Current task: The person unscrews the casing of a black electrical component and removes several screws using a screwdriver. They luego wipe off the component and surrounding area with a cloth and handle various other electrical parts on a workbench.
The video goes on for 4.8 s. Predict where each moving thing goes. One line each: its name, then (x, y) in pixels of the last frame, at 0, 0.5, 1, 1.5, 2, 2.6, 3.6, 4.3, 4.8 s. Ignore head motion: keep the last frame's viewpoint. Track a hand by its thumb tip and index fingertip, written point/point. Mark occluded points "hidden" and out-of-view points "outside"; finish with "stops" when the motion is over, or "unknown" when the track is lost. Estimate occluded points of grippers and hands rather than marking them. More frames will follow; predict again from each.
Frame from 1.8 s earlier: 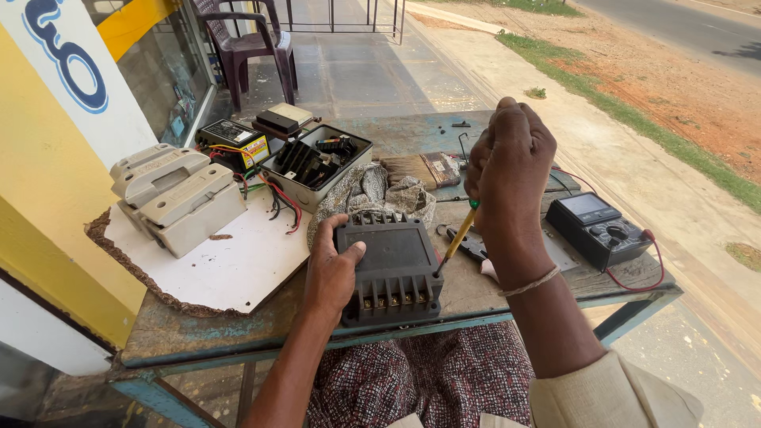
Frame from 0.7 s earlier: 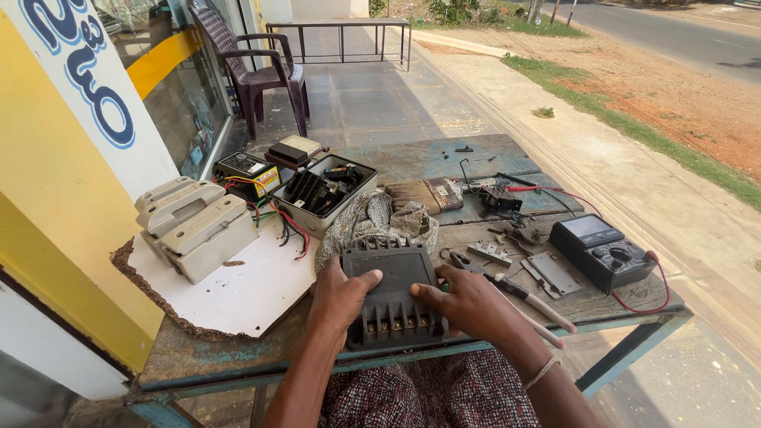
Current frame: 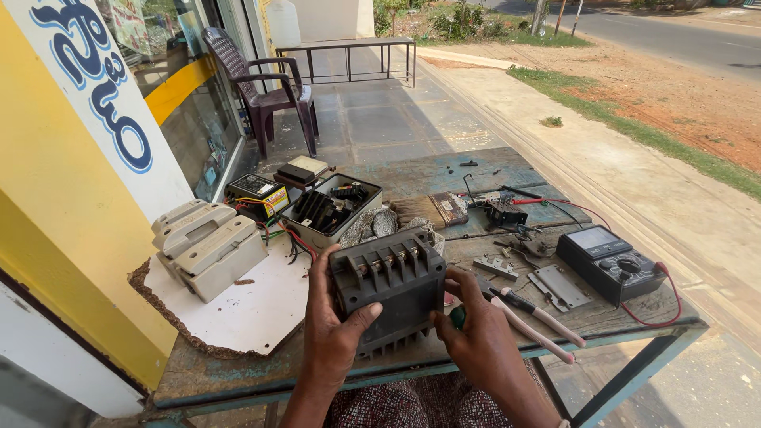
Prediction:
green-handled screwdriver with yellow shaft: (458, 315) (532, 297) (477, 311) (537, 296) (517, 286) (509, 325) (525, 343) (519, 349) (524, 343)
left hand: (380, 306)/(339, 242) (373, 306)/(336, 245) (367, 300)/(346, 260) (371, 305)/(354, 273) (373, 307)/(355, 278) (377, 318)/(356, 286) (387, 342)/(368, 294) (389, 345)/(368, 295) (394, 343)/(375, 293)
right hand: (435, 316)/(444, 268) (562, 258)/(571, 250) (489, 305)/(496, 304) (597, 310)/(592, 302) (551, 319)/(559, 287) (531, 366)/(541, 333) (531, 353)/(543, 352) (528, 341)/(514, 362) (533, 338)/(530, 360)

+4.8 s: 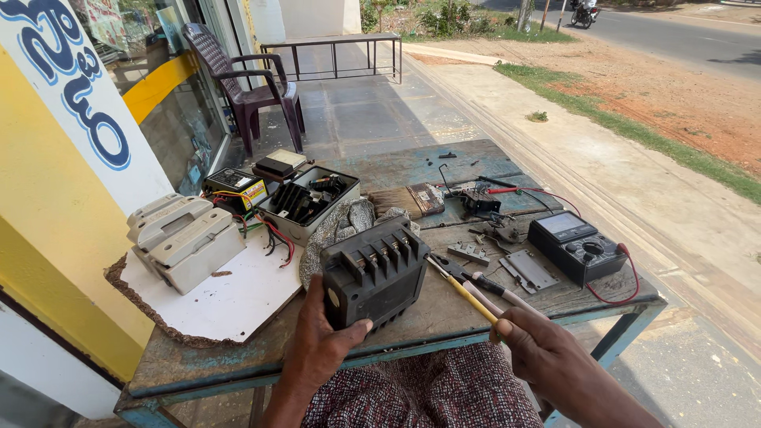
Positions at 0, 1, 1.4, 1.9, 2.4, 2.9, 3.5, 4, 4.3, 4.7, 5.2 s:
black electrical component with ribbed terminals: (375, 276) (432, 325) (439, 332) (441, 336) (440, 337) (439, 338) (432, 317) (385, 330) (376, 328) (376, 330) (380, 333)
green-handled screwdriver with yellow shaft: (495, 322) (465, 269) (484, 267) (486, 271) (486, 272) (485, 275) (502, 272) (409, 346) (373, 368) (455, 312) (455, 325)
left hand: (368, 323)/(351, 276) (433, 374)/(438, 356) (431, 377)/(439, 362) (432, 383)/(438, 361) (430, 383)/(440, 364) (429, 383)/(439, 364) (409, 371)/(372, 309) (362, 322)/(358, 300) (356, 340)/(359, 314) (323, 352)/(337, 304) (332, 340)/(338, 303)
right hand: (503, 318)/(500, 339) (496, 316)/(459, 315) (505, 339)/(470, 326) (506, 346)/(472, 331) (507, 347)/(471, 329) (505, 346)/(467, 329) (483, 330)/(476, 305) (404, 393)/(402, 330) (380, 421)/(377, 351) (443, 312)/(442, 334) (438, 334)/(451, 339)

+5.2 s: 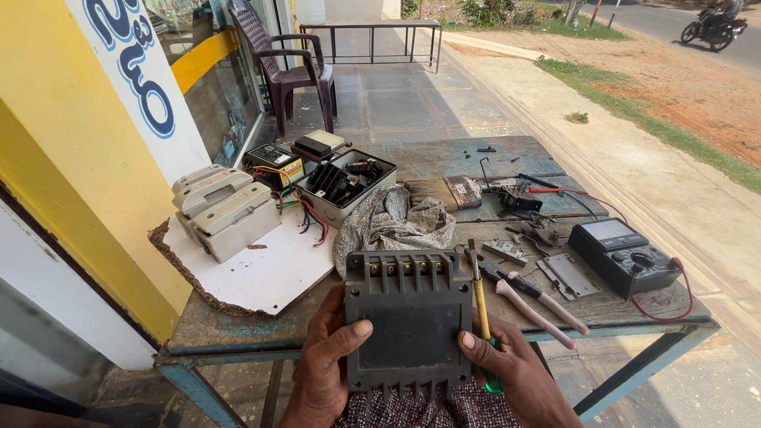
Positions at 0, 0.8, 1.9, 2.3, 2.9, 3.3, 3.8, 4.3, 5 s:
black electrical component with ribbed terminals: (408, 321) (404, 320) (391, 332) (438, 321) (434, 296) (437, 304) (432, 311) (460, 273) (458, 301)
green-handled screwdriver with yellow shaft: (483, 321) (481, 331) (462, 321) (500, 309) (485, 276) (489, 282) (490, 295) (517, 250) (519, 278)
white panel board with mounted fuses, meter and starter: (269, 219) (269, 219) (269, 219) (269, 219) (290, 206) (284, 210) (285, 209) (289, 229) (300, 236)
left hand: (364, 322)/(369, 287) (364, 328)/(354, 277) (344, 282)/(359, 293) (266, 224)/(237, 190) (263, 212)/(241, 165) (256, 217)/(238, 172) (258, 215)/(230, 168) (183, 190)/(183, 208) (171, 195)/(171, 237)
right hand: (466, 328)/(477, 334) (458, 347)/(468, 332) (438, 325)/(443, 331) (461, 307)/(463, 313) (461, 282)/(467, 290) (464, 288)/(471, 296) (466, 299)/(473, 305) (492, 261)/(503, 270) (493, 294)/(499, 299)

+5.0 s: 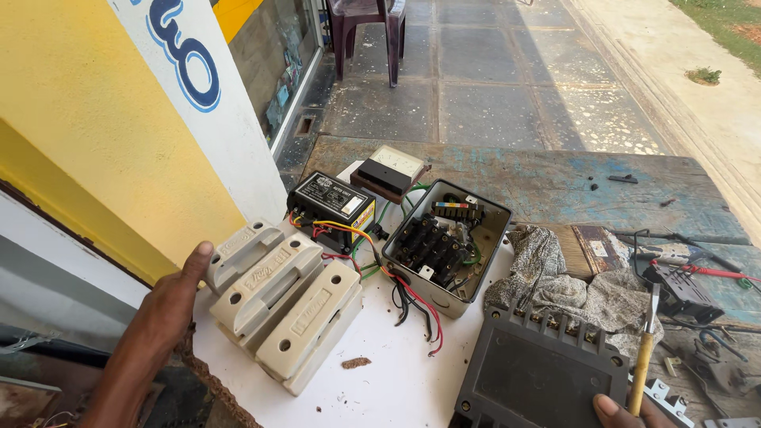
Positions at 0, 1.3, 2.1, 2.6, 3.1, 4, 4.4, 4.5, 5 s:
black electrical component with ribbed terminals: (545, 376) outside (352, 421) (196, 355) (215, 324) (250, 301) (245, 306) (250, 301) (233, 309)
green-handled screwdriver with yellow shaft: (641, 374) (628, 423) (583, 267) (383, 395) (507, 382) outside (440, 418) (432, 412) (424, 398)
gray patterned cloth: (561, 285) (561, 285) (546, 268) (447, 370) (497, 356) (454, 377) (461, 374) (454, 367) (461, 376)
white panel board with mounted fuses, meter and starter: (363, 291) (364, 308) stops
left hand: (201, 249)/(204, 283) outside/(441, 390) (301, 391)/(294, 363) (148, 378)/(141, 344) (163, 340)/(166, 309) (211, 314)/(181, 278) (209, 313)/(187, 278) (212, 315)/(189, 280) (195, 315)/(182, 294)
right hand: (600, 390)/(601, 386) outside (572, 296)/(581, 283) (390, 424)/(370, 387) (508, 413)/(496, 367) outside/(425, 418) (449, 426)/(443, 377) outside/(422, 363) (442, 403)/(428, 335)

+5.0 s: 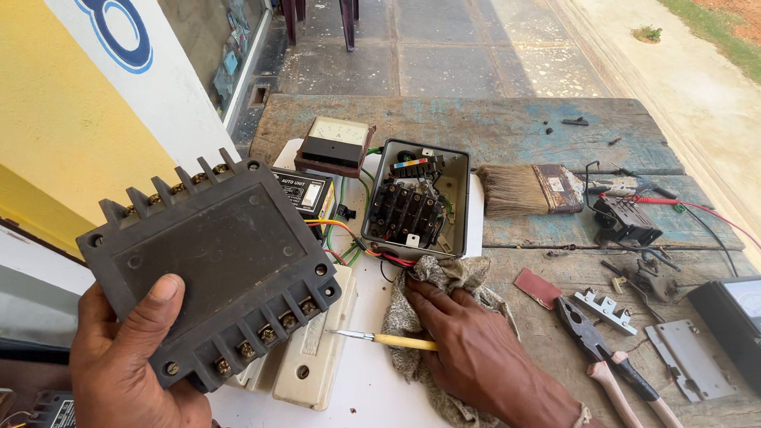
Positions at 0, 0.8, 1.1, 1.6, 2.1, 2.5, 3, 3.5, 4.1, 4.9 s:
green-handled screwdriver with yellow shaft: (416, 344) (396, 341) (529, 291) (466, 296) (466, 315) (384, 302) (404, 285) (471, 289) (450, 413) (440, 349)
gray patterned cloth: (449, 321) (447, 318) (532, 309) (486, 316) (450, 343) (410, 341) (396, 331) (471, 321) (466, 364) (431, 385)
left hand: (166, 274)/(146, 257) (174, 277)/(147, 262) (176, 277)/(147, 260) (180, 276)/(142, 261) (179, 273)/(152, 250) (177, 273)/(151, 253) (174, 273)/(144, 251) (173, 278)/(143, 260) (180, 276)/(146, 246) (171, 277)/(138, 243)
right hand: (435, 346)/(415, 284) (412, 344)/(396, 302) (526, 309)/(524, 284) (467, 304)/(479, 301) (458, 328)/(464, 328) (398, 328)/(393, 314) (399, 308)/(394, 266) (481, 310)/(476, 292) (442, 405)/(431, 386) (432, 385)/(430, 325)

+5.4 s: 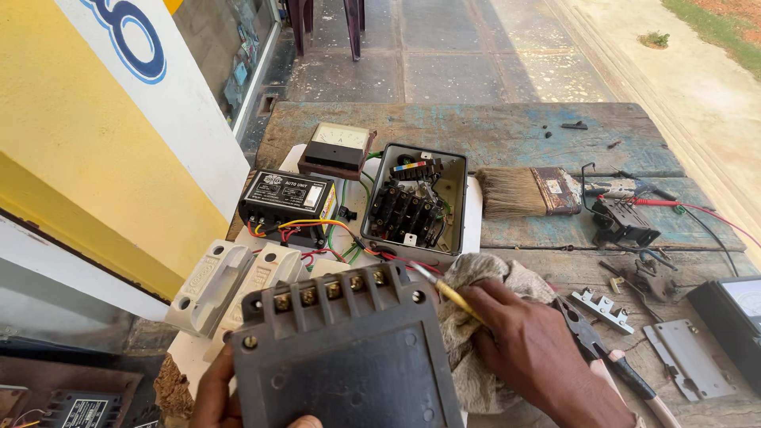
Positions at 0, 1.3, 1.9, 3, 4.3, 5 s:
black electrical component with ribbed terminals: (345, 363) (432, 353) (438, 345) (434, 357) stops
green-handled screwdriver with yellow shaft: (464, 304) (572, 257) (656, 270) (543, 247) (542, 259) (552, 249)
gray patterned cloth: (490, 315) (563, 266) stops
left hand: (303, 399)/(244, 332) (397, 367)/(349, 320) (461, 351)/(465, 312) (501, 305)/(501, 300) (517, 284)/(533, 279) (542, 298)/(543, 276)
right hand: (488, 319)/(471, 283) (583, 273)/(588, 228) (743, 204)/(727, 201) (622, 155)/(572, 175) (620, 150)/(527, 216) (604, 92)/(558, 207)

